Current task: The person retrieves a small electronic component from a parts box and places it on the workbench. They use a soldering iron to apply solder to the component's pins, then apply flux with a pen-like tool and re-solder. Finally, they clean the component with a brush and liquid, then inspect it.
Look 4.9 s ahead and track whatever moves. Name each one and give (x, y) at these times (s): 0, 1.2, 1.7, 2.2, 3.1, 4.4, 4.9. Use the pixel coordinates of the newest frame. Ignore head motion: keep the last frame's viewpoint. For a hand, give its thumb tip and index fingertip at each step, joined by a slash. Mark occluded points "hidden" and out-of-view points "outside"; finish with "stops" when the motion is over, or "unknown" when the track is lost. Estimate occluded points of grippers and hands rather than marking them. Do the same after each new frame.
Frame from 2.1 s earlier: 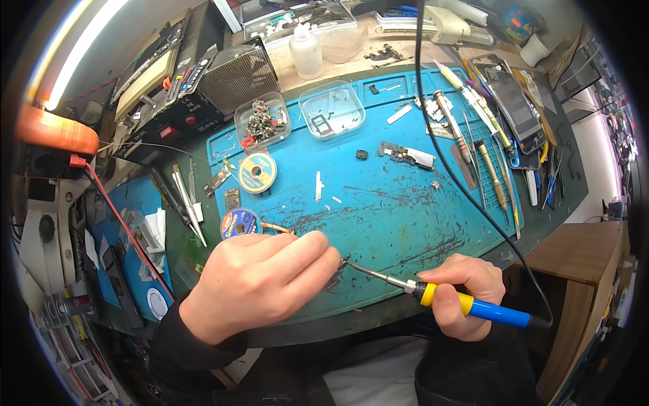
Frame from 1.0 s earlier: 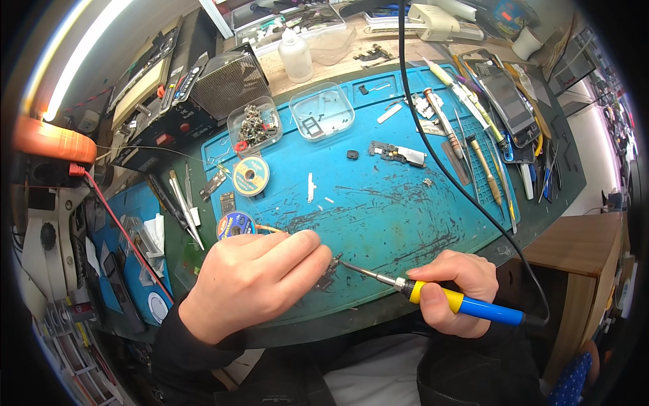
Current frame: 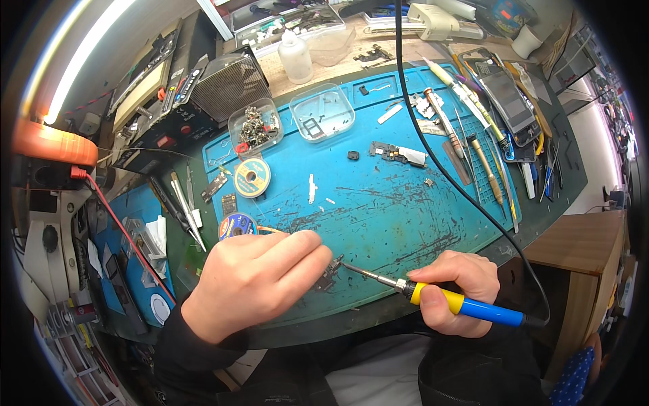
blue and yellow soldering iron: (434, 296) (446, 281) (440, 282) (437, 281) (451, 267) (385, 224) (463, 284)
small black circuit board: (331, 273) (331, 273) (331, 273) (331, 273) (331, 273) (359, 257) (356, 253)
left hand: (303, 268)/(314, 255) (307, 258)/(307, 252) (309, 259)/(309, 253) (311, 260)/(309, 255) (311, 257)/(305, 250) (308, 263)/(306, 255) (319, 265)/(327, 257)
right hand: (410, 290)/(412, 273) (422, 264)/(428, 264) (413, 267)/(422, 264) (409, 265)/(421, 263) (420, 279)/(443, 244) (375, 259)/(359, 236) (455, 297)/(448, 257)

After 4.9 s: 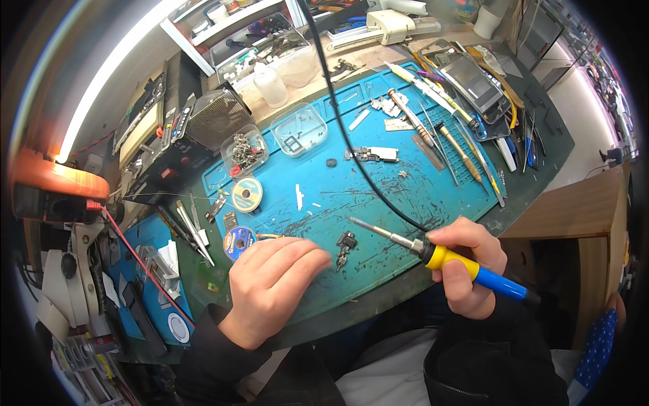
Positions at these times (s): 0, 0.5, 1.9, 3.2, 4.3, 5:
blue and yellow soldering iron: (448, 260) (439, 271) (444, 271) hidden (591, 140) hidden
left hand: (316, 265)/(321, 256) (312, 267)/(319, 253) (321, 263)/(320, 254) (321, 260)/(320, 251) (320, 263)/(347, 254) (329, 270)/(342, 252)
right hand: (441, 273)/(431, 238) (415, 265)/(416, 256) (423, 260)/(421, 255) unknown

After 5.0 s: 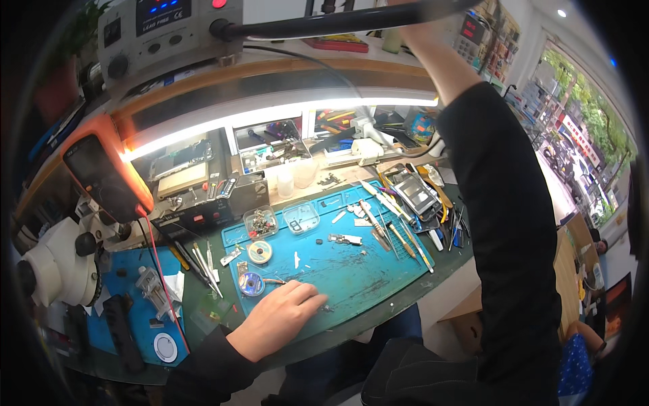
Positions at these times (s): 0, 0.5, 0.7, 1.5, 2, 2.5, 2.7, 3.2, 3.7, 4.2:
blue and yellow soldering iron: (415, 60) (369, 4) (364, 9) (373, 3) hidden hidden hidden hidden hidden hidden
small black circuit board: (326, 308) (326, 308) (326, 308) (326, 308) (326, 308) (326, 308) (326, 308) (324, 288) (323, 289) (315, 291)
yellow flux syringe: (373, 192) (373, 192) (373, 192) (373, 192) (373, 192) (383, 193) (398, 203) (381, 253) (373, 266) (363, 279)
left hand: (310, 314)/(321, 301) (317, 311)/(329, 291) (319, 309)/(330, 290) (323, 311)/(332, 289) (329, 310)/(334, 285) (327, 309)/(329, 282) (325, 308)/(329, 282) (319, 302)/(322, 278) (317, 304)/(319, 279) (314, 306)/(312, 276)
right hand: outside (357, 6)/(365, 8) (356, 19)/(359, 9) (358, 5)/(364, 17) (389, 213)/(388, 205) (387, 199)/(381, 195) (401, 201)/(393, 194) (374, 309)/(373, 269) (378, 292)/(379, 286) (379, 327)/(368, 307)

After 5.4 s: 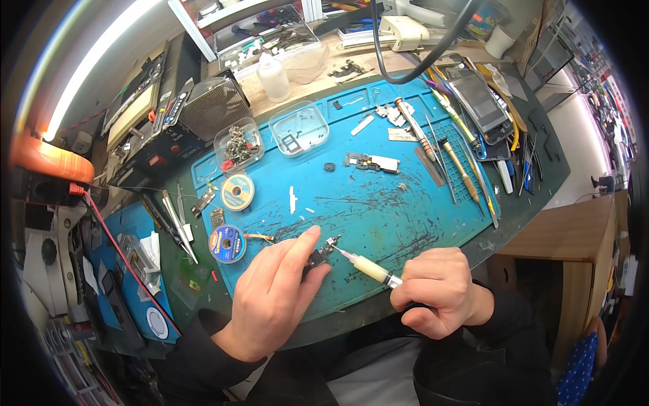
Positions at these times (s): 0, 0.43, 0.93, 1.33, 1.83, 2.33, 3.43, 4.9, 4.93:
small black circuit board: (320, 254) (321, 255) (321, 256) (323, 256) (322, 256) (322, 256) (306, 279) (340, 259) (340, 259)
yellow flux syringe: (379, 274) (379, 273) (378, 272) (378, 274) (377, 272) (377, 270) (425, 93) stops
left hand: (317, 269)/(315, 227) (319, 272)/(315, 227) (317, 270)/(314, 227) (319, 270)/(316, 227) (317, 270)/(313, 226) (316, 269)/(313, 226) (326, 262)/(321, 242) (336, 310)/(340, 274) (337, 311)/(340, 275)
right hand: (384, 321)/(405, 304) (385, 313)/(403, 303) (385, 310)/(402, 303) (383, 311)/(401, 303) (386, 305)/(402, 300) (389, 301)/(403, 299) outside (403, 289)/(413, 256) (402, 291)/(411, 257)

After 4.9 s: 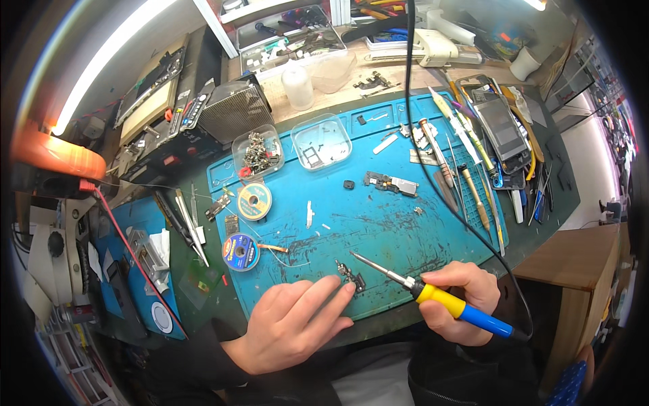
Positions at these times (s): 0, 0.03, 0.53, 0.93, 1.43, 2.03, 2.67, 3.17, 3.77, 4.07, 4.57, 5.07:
blue and yellow soldering iron: (438, 298) (437, 300) (434, 307) stops
right hand: (408, 309)/(421, 278) (406, 311)/(419, 279) (417, 305)/(418, 289) (409, 310)/(412, 295) stops

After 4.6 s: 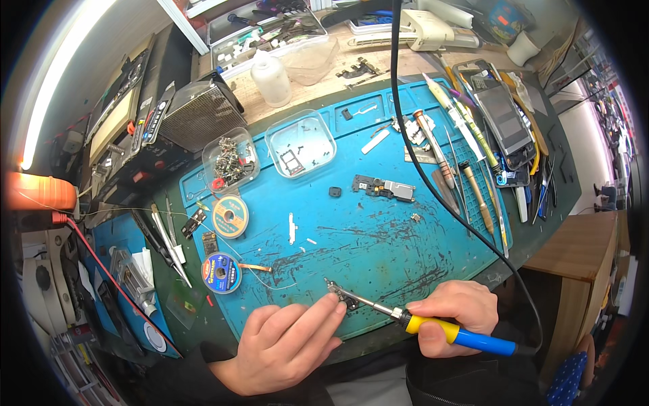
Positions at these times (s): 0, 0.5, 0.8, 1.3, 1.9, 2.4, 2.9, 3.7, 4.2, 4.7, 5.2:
small black circuit board: (343, 297) (343, 297) (343, 297) (342, 297) (342, 297) (342, 298) (343, 298) (342, 298) (345, 278) stops
right hand: (406, 324)/(409, 306) (405, 325)/(410, 305) (405, 326)/(409, 306) (403, 324)/(407, 304) (403, 325)/(410, 304) (408, 326)/(412, 307) (406, 324)/(410, 305) (418, 329)/(425, 299) unknown

